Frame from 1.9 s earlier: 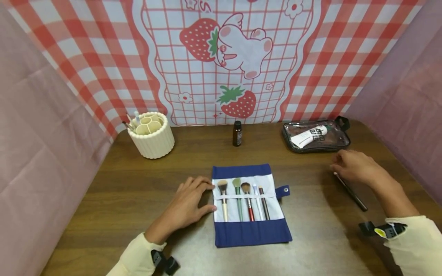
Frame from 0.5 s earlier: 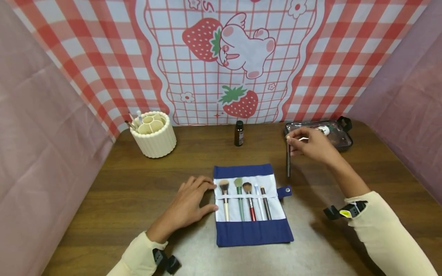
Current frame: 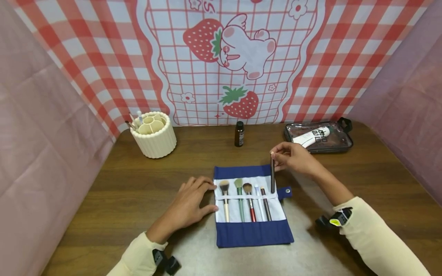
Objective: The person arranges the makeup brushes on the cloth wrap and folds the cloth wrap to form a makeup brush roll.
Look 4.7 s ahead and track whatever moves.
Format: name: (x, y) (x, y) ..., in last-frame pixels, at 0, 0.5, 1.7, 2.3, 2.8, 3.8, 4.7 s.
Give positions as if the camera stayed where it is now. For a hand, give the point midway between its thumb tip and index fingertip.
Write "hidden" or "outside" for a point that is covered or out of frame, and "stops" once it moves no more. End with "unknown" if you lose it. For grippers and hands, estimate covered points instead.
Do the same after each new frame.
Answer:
slim dark makeup brush: (272, 174) (272, 191) hidden (258, 168) stops
blue and white cloth brush wrap: (251, 206) (251, 206) (251, 206) (256, 199) (253, 191) (251, 187) (251, 185)
left hand: (217, 197) (217, 198) (214, 180) (214, 194) (224, 220) (226, 202) (227, 202)
right hand: (271, 155) (268, 171) (238, 204) (256, 214) (276, 214) (279, 203) (277, 201)

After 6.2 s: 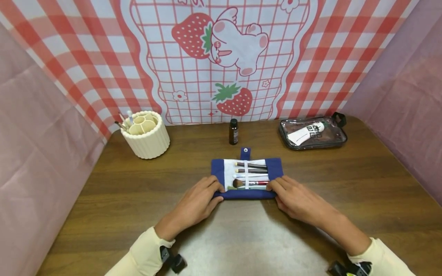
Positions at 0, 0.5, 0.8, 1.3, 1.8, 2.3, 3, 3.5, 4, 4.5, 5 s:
left hand: (224, 195) (223, 191) (222, 189) (223, 186) (226, 192) (226, 187) (232, 188) (231, 184) (229, 183) (228, 182) (232, 177)
right hand: (272, 193) (273, 190) (273, 185) (273, 191) (273, 188) (274, 186) (275, 183) (276, 181) (270, 185) (270, 184) (260, 177)

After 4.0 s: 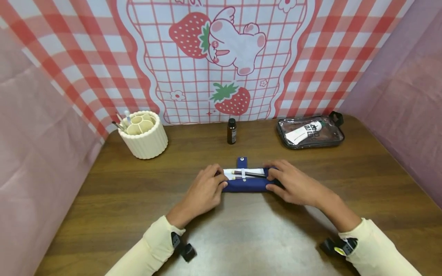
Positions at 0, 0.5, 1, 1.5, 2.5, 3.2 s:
right hand: (268, 185) (268, 183) (258, 176) (255, 180) (244, 182) (245, 188)

